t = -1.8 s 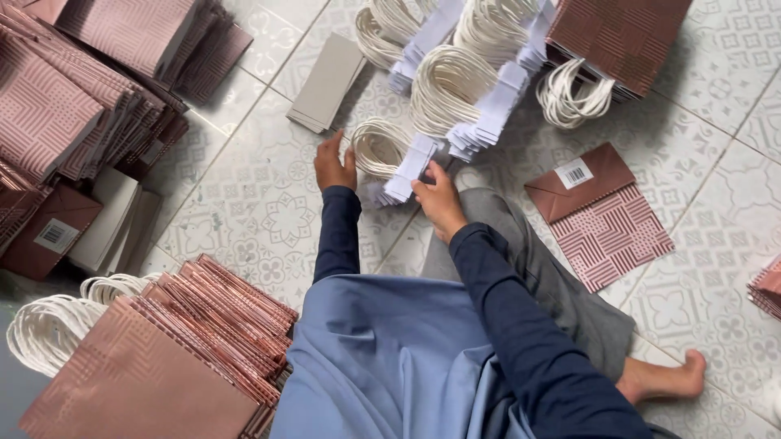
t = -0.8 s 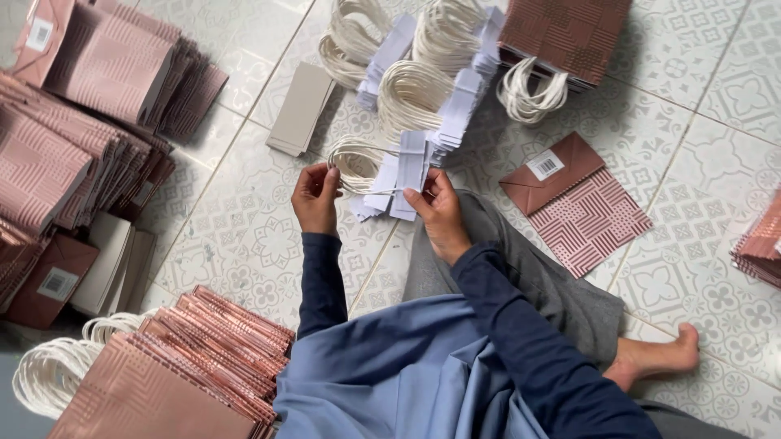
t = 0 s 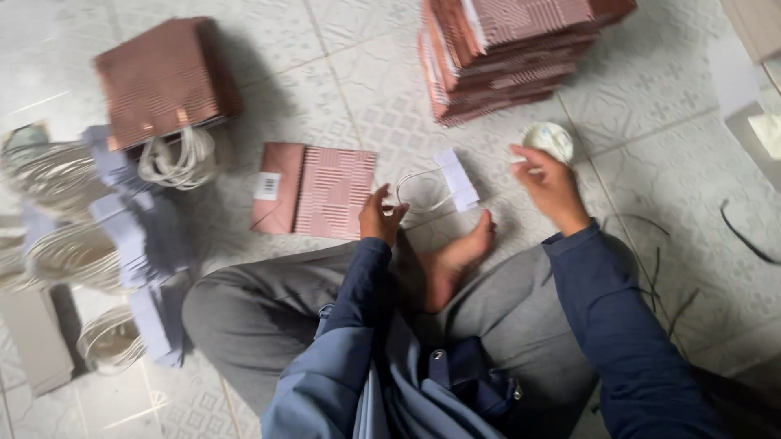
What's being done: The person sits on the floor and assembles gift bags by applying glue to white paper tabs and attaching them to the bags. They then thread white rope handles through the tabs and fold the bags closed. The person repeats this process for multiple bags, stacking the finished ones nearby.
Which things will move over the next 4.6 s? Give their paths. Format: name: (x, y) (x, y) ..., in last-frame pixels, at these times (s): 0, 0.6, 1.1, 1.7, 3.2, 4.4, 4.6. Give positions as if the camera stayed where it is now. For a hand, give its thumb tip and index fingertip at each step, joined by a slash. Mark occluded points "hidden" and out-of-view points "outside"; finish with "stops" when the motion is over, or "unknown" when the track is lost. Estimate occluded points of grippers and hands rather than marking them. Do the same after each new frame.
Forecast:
white rope handle with paper tab: (442, 184) (451, 189) (450, 184) (448, 188) (452, 185) (413, 151) (396, 133)
small white glue brush: (555, 144) (555, 144) (561, 134) (474, 162) (464, 156) (475, 138) (475, 137)
left hand: (407, 205)/(387, 186) (452, 214)/(439, 175) (450, 208)/(436, 173) (450, 208)/(433, 176) (452, 205)/(439, 176) (416, 172)/(397, 142) (405, 156)/(387, 125)
right hand: (514, 169)/(513, 147) (571, 188)/(583, 156) (567, 142)/(568, 133) (489, 161)/(483, 157) (474, 159)/(468, 160) (509, 134)/(500, 132) (508, 133)/(499, 130)

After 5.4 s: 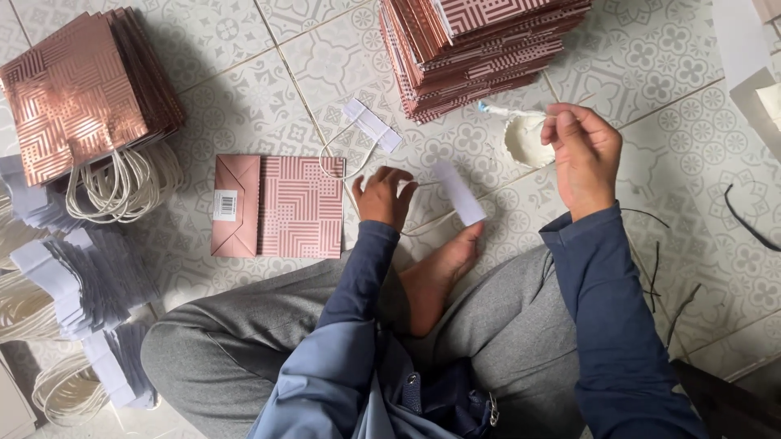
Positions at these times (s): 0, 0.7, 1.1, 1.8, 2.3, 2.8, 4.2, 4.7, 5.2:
white rope handle with paper tab: (444, 200) (435, 193) (428, 191) (426, 187) (424, 188) (423, 185) (425, 187) (419, 189) (357, 241)
small white glue brush: (512, 112) (457, 174) (441, 151) (455, 180) (466, 201) (464, 181) (551, 144) (525, 147) (525, 147)
left hand: (415, 185)/(410, 180) (440, 216)/(428, 183) (437, 211)/(425, 178) (439, 206)/(423, 173) (439, 206)/(423, 173) (439, 206)/(423, 173) (441, 207)/(421, 172) (441, 208)/(410, 178) (409, 238)/(379, 211)
right hand: (563, 114)/(550, 106) (463, 147)/(461, 149) (460, 136)/(454, 133) (482, 194)/(470, 190) (501, 205)/(487, 204) (492, 189)/(487, 191) (586, 160)/(579, 147) (506, 191)/(510, 167) (393, 267)/(382, 218)

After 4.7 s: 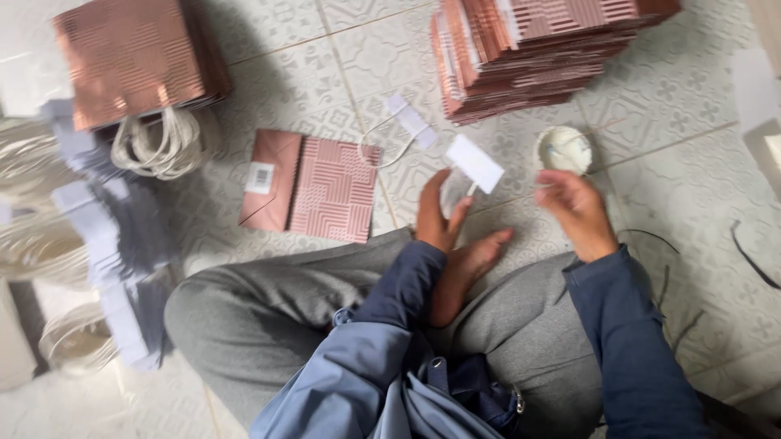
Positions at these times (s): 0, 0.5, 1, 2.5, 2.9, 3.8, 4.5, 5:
white rope handle with paper tab: (467, 173) (430, 198) (437, 195) (383, 193) (380, 189) (386, 198) stops
left hand: (472, 202)/(445, 172) (444, 224)/(414, 197) (378, 226)/(355, 207) (348, 206)/(346, 204) (347, 201)/(346, 203) (357, 208)/(356, 208) (361, 210)/(358, 208) (368, 216)/(367, 191)
right hand: (537, 193)/(542, 171) (426, 249)/(419, 202) (430, 230)/(430, 183) (405, 207)/(398, 167) (399, 206)/(391, 166) (399, 215)/(388, 174) stops

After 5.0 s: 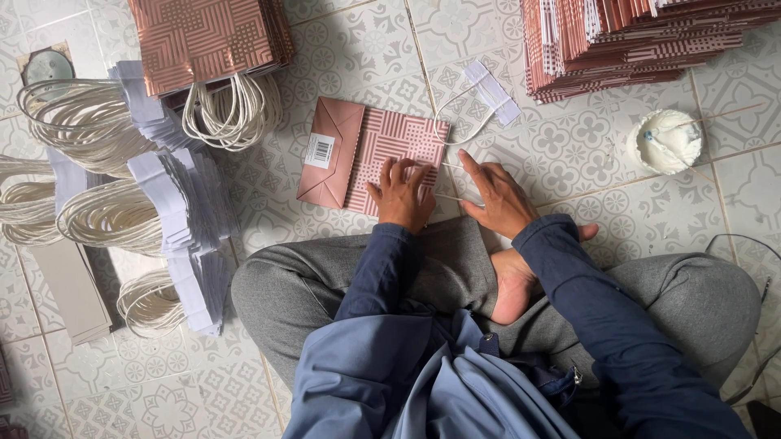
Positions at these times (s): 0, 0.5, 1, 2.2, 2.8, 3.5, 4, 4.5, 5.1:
white rope handle with paper tab: (478, 101) (478, 101) (478, 101) (478, 101) (483, 101) (489, 167) (587, 189) (636, 138) (487, 181)
white rope handle with paper tab: (454, 183) (455, 183) (454, 183) (457, 184) (466, 186) (462, 177) (532, 135) (498, 164) (479, 146)
rose-gold patterned paper bag: (372, 159) (373, 160) (371, 160) (372, 160) (370, 159) (374, 165) (399, 130) (404, 135) (409, 135)
left hand: (428, 199)/(429, 172) (429, 200)/(428, 170) (423, 195)/(424, 166) (434, 172)/(432, 161) (448, 176)/(444, 143) (396, 124)/(404, 113) (413, 140)/(416, 146) (457, 185)/(464, 165) (448, 171)/(454, 163)
right hand: (466, 202)/(461, 154) (466, 203)/(461, 153) (466, 203)/(461, 154) (458, 206)/(466, 149) (437, 113)/(438, 106) (505, 180)/(502, 174) (546, 189)/(542, 188) (599, 170)/(605, 142) (527, 177)/(518, 172)

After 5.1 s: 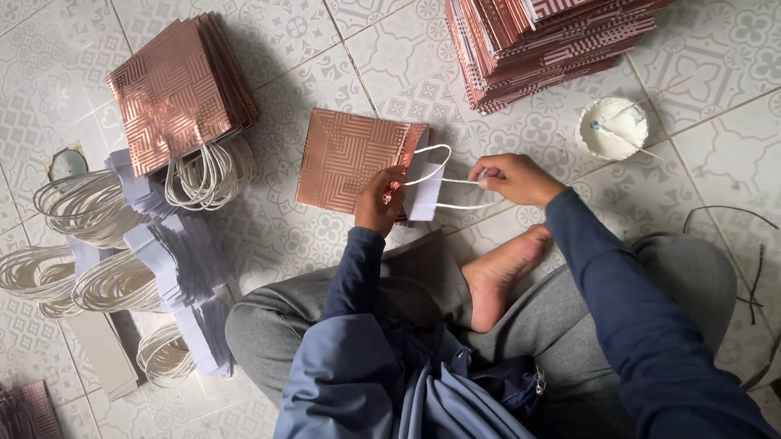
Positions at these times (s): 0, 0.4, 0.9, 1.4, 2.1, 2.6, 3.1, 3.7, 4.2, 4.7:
white rope handle with paper tab: (447, 193) (438, 178) (444, 188) (445, 185) (448, 183) stops
white rope handle with paper tab: (427, 163) (431, 164) (439, 172) (446, 179) (451, 180) stops
left hand: (406, 191)/(409, 183) (407, 188)/(410, 183) (411, 192)/(415, 188) (413, 196)/(416, 192) (417, 192)/(422, 186) (426, 168)/(426, 141) (427, 168)/(428, 140) (420, 171)/(419, 142) (402, 163)/(392, 136) (342, 230)/(336, 222)
right hand: (481, 183)/(472, 180) (475, 158)/(465, 155) (463, 166)/(458, 166) (461, 167)/(455, 168) (460, 165)/(457, 169) (462, 165)/(454, 161) (483, 144)/(472, 132) (400, 147)/(399, 118) (380, 178)/(361, 151) (419, 115)/(416, 99)

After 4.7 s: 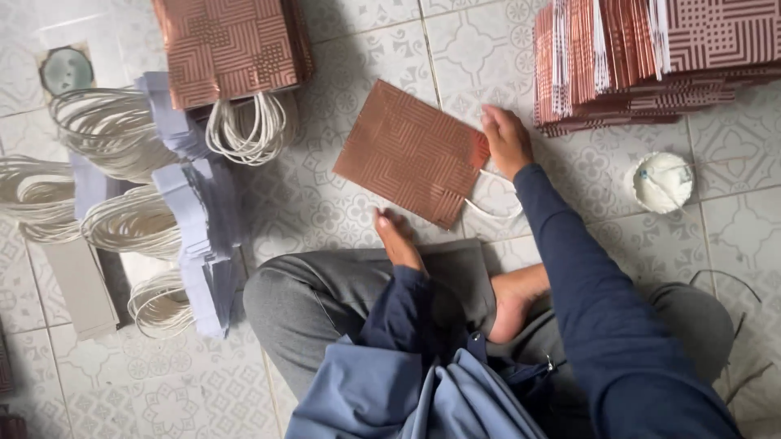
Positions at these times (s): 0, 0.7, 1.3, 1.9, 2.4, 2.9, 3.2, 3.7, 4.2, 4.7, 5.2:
white rope handle with paper tab: (494, 195) (465, 194) hidden hidden hidden hidden hidden hidden hidden hidden hidden
white rope handle with paper tab: (497, 194) (467, 191) hidden hidden hidden hidden hidden hidden hidden hidden hidden
rose-gold patterned paper bag: (411, 154) (401, 84) (228, 34) (223, 24) (236, 38) stops
rose-gold patterned paper bag: hidden hidden hidden hidden outside outside outside (537, 112) (421, 202) (403, 218) (403, 218)
left hand: (382, 218)/(372, 206) (354, 153)/(328, 132) (239, 87)/(200, 63) (236, 89)/(203, 48) (605, 81)/(615, 25) (659, 68)/(671, 47) (657, 70)/(670, 50) (448, 126)/(408, 85) (393, 217)/(365, 207) (175, 312)/(141, 306) (156, 322)/(144, 327)
right hand: (482, 120)/(481, 103) (487, 95)/(479, 77) (278, 73)/(304, 33) (314, 101)/(336, 50) (773, 32)/outside outside outside (592, 62)/(615, 2) (429, 143)/(415, 116) (217, 326)/(223, 286) (221, 327)/(216, 290)

